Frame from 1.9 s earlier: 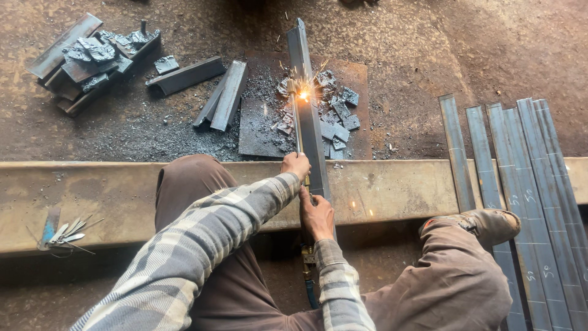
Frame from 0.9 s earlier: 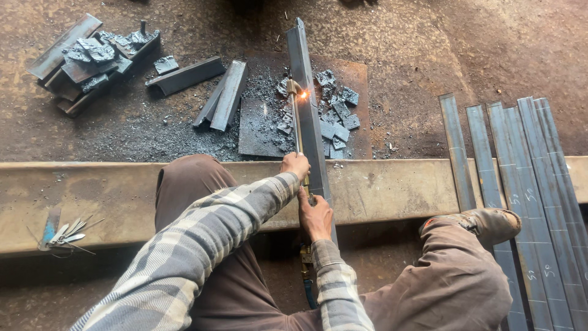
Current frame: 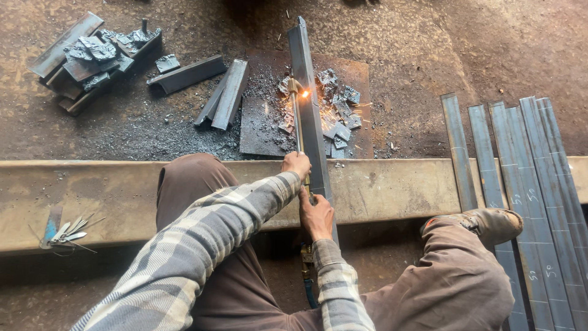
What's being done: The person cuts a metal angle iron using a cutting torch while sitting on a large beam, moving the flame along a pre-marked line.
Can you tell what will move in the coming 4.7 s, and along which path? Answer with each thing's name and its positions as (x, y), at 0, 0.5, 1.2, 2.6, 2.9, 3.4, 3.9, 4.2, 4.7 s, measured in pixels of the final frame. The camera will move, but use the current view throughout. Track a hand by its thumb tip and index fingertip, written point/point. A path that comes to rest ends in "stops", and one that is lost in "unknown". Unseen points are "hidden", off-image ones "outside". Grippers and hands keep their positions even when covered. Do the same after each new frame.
brass cutting torch: (305, 178) (303, 180) (302, 181) (299, 184) (299, 186) (331, 198) (328, 198) stops
left hand: (301, 152)/(306, 162) (299, 153)/(305, 162) (297, 153)/(302, 164) (295, 156)/(299, 164) (295, 156)/(298, 166) (338, 169)/(332, 172) (335, 176)/(328, 179) stops
right hand: (300, 188)/(310, 197) (300, 189)/(309, 198) (297, 191)/(309, 198) (295, 193)/(306, 201) (296, 194)/(303, 203) (341, 199)/(313, 212) (343, 195)/(311, 217) stops

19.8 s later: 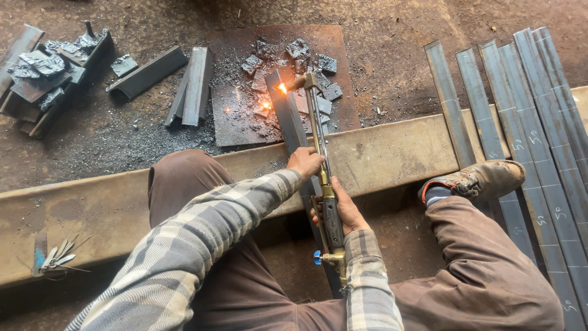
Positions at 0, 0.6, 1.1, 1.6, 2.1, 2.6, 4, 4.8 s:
brass cutting torch: (325, 184) (326, 185) (327, 185) (327, 186) (327, 186) (286, 172) (291, 179) (290, 179)
left hand: (321, 157)/(321, 160) (320, 158)/(322, 161) (320, 158)/(321, 161) (320, 158)/(322, 162) (320, 158)/(321, 162) (283, 156)/(289, 163) (283, 160)/(294, 167) (282, 160)/(294, 167)
right hand: (337, 176)/(317, 200) (337, 177)/(317, 200) (337, 177)/(318, 201) (338, 178)/(318, 201) (338, 178)/(318, 201) (297, 187)/(297, 205) (292, 200)/(308, 200) (290, 198)/(305, 203)

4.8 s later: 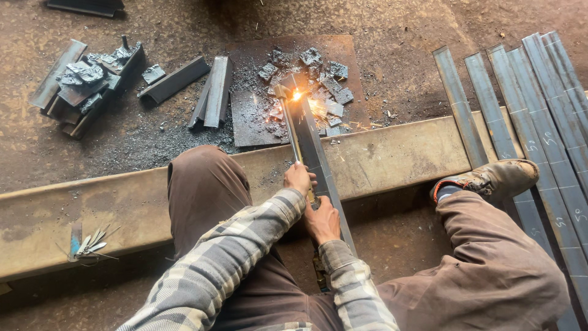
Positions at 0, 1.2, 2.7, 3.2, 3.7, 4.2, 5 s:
brass cutting torch: (304, 179) (302, 180) (301, 180) (301, 181) (300, 181) (298, 177) (273, 162)
left hand: (296, 162)/(307, 170) (295, 163)/(305, 171) (293, 163)/(302, 169) (294, 163)/(301, 169) (292, 163)/(300, 169) (298, 159)/(302, 171) (273, 146)/(276, 156)
right hand: (304, 196)/(318, 202) (304, 199)/(316, 202) (304, 199)/(314, 203) (304, 199)/(312, 203) (304, 199)/(310, 205) (312, 186)/(298, 209) (297, 177)/(281, 201)

